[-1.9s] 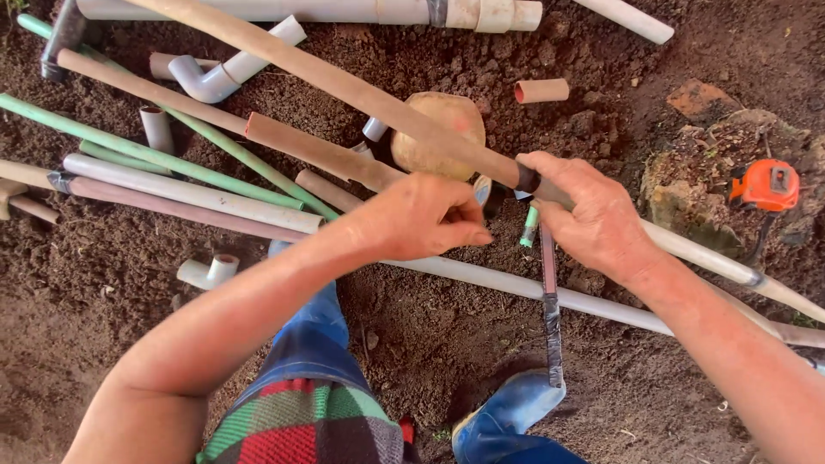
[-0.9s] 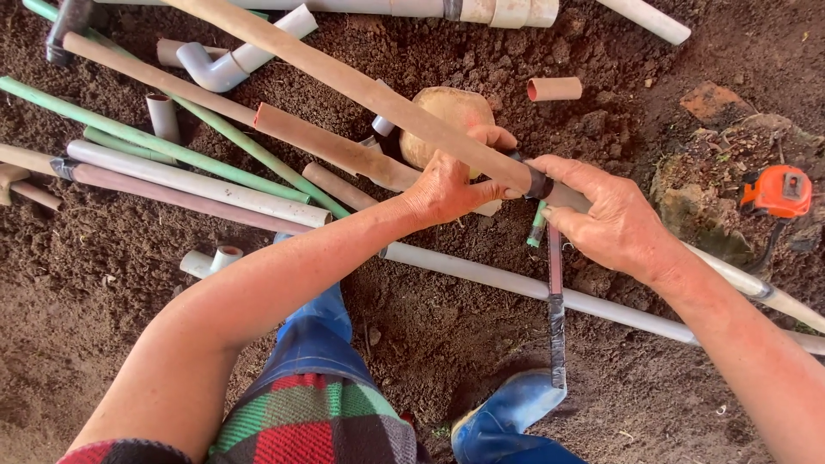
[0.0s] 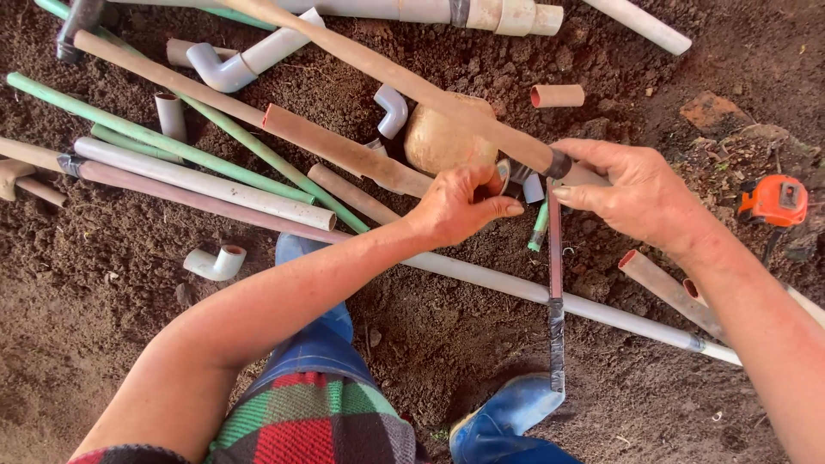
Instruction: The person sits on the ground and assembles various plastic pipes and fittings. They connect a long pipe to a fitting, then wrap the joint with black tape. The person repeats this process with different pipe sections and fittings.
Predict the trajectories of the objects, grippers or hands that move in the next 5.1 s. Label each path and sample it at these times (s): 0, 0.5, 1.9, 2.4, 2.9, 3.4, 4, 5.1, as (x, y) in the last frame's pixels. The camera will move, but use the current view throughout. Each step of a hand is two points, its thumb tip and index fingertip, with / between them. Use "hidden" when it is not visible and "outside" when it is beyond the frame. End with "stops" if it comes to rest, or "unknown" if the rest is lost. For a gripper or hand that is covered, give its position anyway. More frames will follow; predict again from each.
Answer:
long jointed tan and white pipe: (557, 164) (547, 168) (520, 194) (517, 202) (531, 178) (523, 186) (522, 184) (531, 240)
roll of black tape: (496, 180) (505, 189) (481, 201) (472, 207) (433, 208) (448, 190) (446, 187) (469, 289)
left hand: (516, 207)/(491, 207) (519, 198)/(492, 177) (497, 206)/(495, 212) (484, 216)/(474, 231) (456, 176)/(461, 150) (465, 154)/(458, 160) (461, 155)/(461, 153) (483, 276)/(487, 257)
right hand: (563, 198)/(549, 149) (554, 192)/(539, 152) (496, 197)/(505, 189) (484, 205)/(503, 199) (511, 189)/(514, 164) (533, 213)/(537, 200) (499, 186)/(500, 180) (450, 325)/(482, 260)

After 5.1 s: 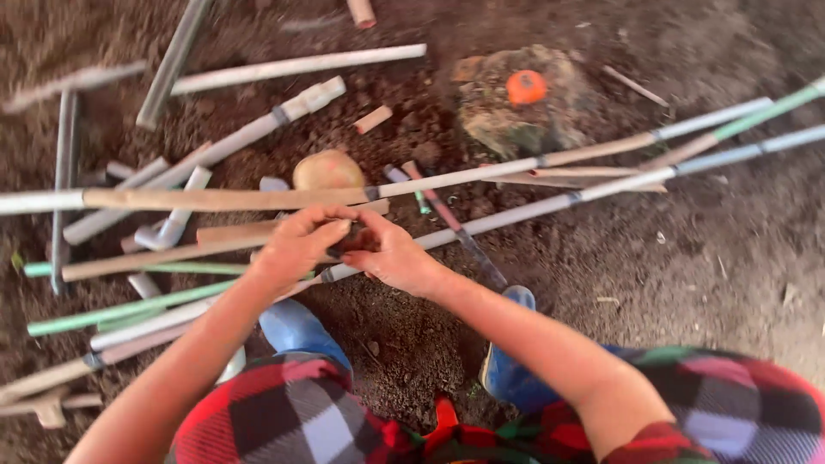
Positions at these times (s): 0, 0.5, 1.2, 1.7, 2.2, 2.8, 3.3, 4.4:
long jointed tan and white pipe: (371, 193) (371, 193) (371, 193) (371, 193) (371, 193) (371, 170) (290, 147) outside
roll of black tape: (351, 237) (414, 279) (554, 184) (453, 155) (467, 154) stops
left hand: (343, 221)/(348, 214) (446, 296)/(442, 278) (361, 204)/(363, 189) (411, 200)/(408, 186) (409, 223)/(396, 191) (381, 197)/(362, 163) (415, 176)/(381, 164) (226, 13)/outside
right hand: (341, 255)/(341, 215) (437, 287)/(406, 259) (572, 189)/(567, 200) (467, 149)/(469, 159) (464, 171)/(469, 163) (492, 149)/(477, 129) (511, 63)/(485, 46) outside

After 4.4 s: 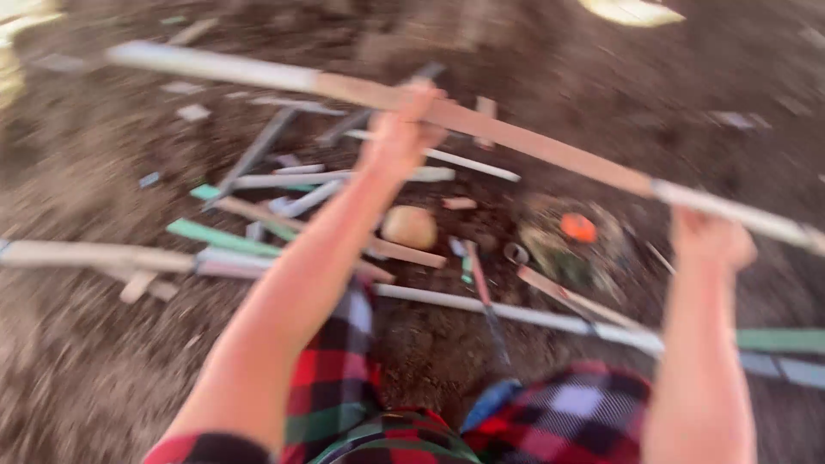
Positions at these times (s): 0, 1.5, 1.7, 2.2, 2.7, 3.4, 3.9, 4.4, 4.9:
long jointed tan and white pipe: (655, 188) outside outside (785, 255) (781, 249) (742, 240) (737, 267) (768, 295) (767, 291)
left hand: (435, 109)/(435, 92) (507, 139)/(497, 143) (426, 87)/(426, 104) (478, 122)/(468, 120) (450, 106)/(441, 106) (513, 156)/(505, 151) (518, 179)/(510, 180) (525, 192)/(511, 197) (512, 166)/(499, 171)
right hand: (736, 220)/(731, 199) (720, 249)/(717, 269) (722, 249)/(724, 264) (657, 230)/(665, 247) (660, 242)/(691, 260) (591, 207)/(589, 221) (521, 214)/(526, 202) (520, 230)/(526, 215) (524, 231)/(530, 224)

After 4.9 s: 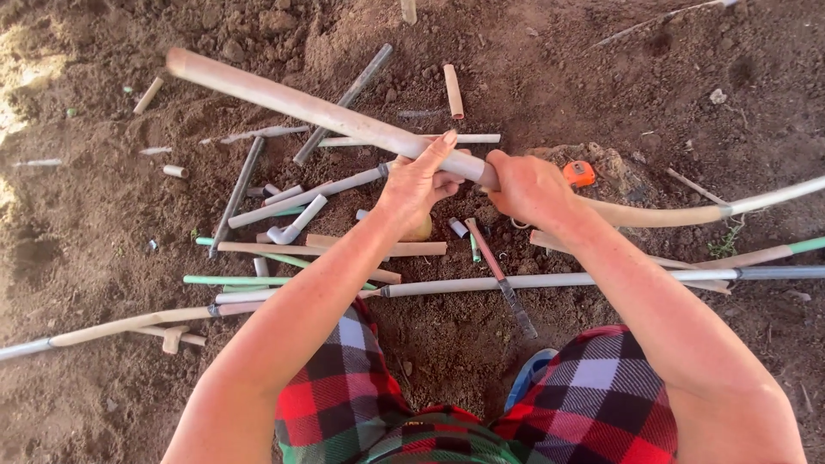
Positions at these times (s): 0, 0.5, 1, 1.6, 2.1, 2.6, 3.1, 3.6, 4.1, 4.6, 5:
long jointed tan and white pipe: (724, 210) (729, 215) (667, 187) (697, 220) (690, 217) (664, 224) (707, 226) (723, 216) (746, 205) (677, 189) (635, 198)
left hand: (454, 138)/(449, 145) (469, 151)/(463, 152) (454, 134)/(446, 143) (460, 140)/(454, 146) (432, 202)/(432, 150) (426, 202)/(421, 200) (424, 200)/(415, 210) (431, 231)/(433, 203) (443, 224)/(441, 197) (436, 204)/(432, 179) (435, 208)/(435, 185)
right hand: (495, 199)/(498, 189) (493, 201)/(496, 192) (499, 184)/(496, 167) (513, 195)/(513, 184) (510, 204)/(511, 204) (506, 225)/(506, 224) (497, 229)/(489, 216) (457, 237)/(452, 206) (465, 225)/(452, 202) (499, 199)/(488, 181) (503, 212)/(494, 200)

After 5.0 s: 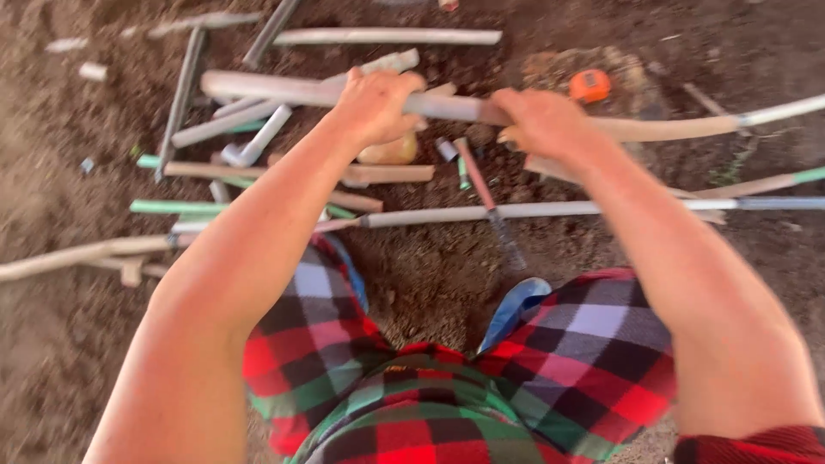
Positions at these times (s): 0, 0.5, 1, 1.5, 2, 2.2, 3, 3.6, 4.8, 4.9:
long jointed tan and white pipe: (740, 122) (692, 157) (678, 158) (651, 166) (690, 159) stops
roll of black tape: (516, 142) (516, 142) (516, 142) (516, 142) (516, 142) (516, 142) (516, 142) (516, 142) (480, 113) (463, 86)
left hand: (421, 124)/(421, 95) (379, 129)/(373, 96) (400, 205)/(400, 141) (351, 145)/(345, 104) (371, 154)/(371, 106) (372, 153)/(376, 105) (384, 157)/(392, 119) (392, 156)/(398, 124) (396, 144)/(395, 112) (404, 125)/(404, 95)
right hand: (504, 132)/(493, 117) (493, 190)/(492, 182) (494, 188)/(489, 187) (482, 191)/(483, 180) (500, 144)/(507, 151) (510, 152)/(518, 160) (589, 96)/(592, 101) (599, 109)/(605, 113) (479, 121)/(485, 124) (470, 94)/(474, 95)

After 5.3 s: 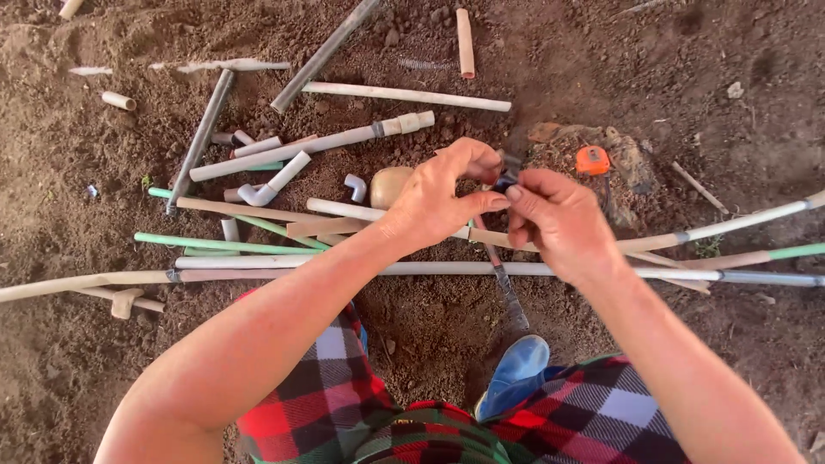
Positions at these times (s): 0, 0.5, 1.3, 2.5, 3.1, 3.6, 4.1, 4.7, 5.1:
roll of black tape: (505, 175) (475, 163) (481, 177) (470, 180) (478, 189) (483, 208) (459, 227) (449, 239) (436, 237)
left hand: (503, 199)/(497, 164) (478, 189)/(482, 141) (473, 194)/(508, 141) (464, 190)/(489, 121) (482, 217)/(497, 128) (496, 234)/(506, 164) (482, 217)/(480, 212) (473, 206)/(464, 214) (456, 209)/(454, 207)
right hand: (504, 191)/(502, 191) (507, 186)/(505, 177) (505, 193)/(501, 182) (483, 196)/(480, 172) (510, 178)/(501, 177) (543, 154)/(535, 155) (505, 187)/(501, 187) (492, 181)/(478, 178) (491, 208)/(496, 199)

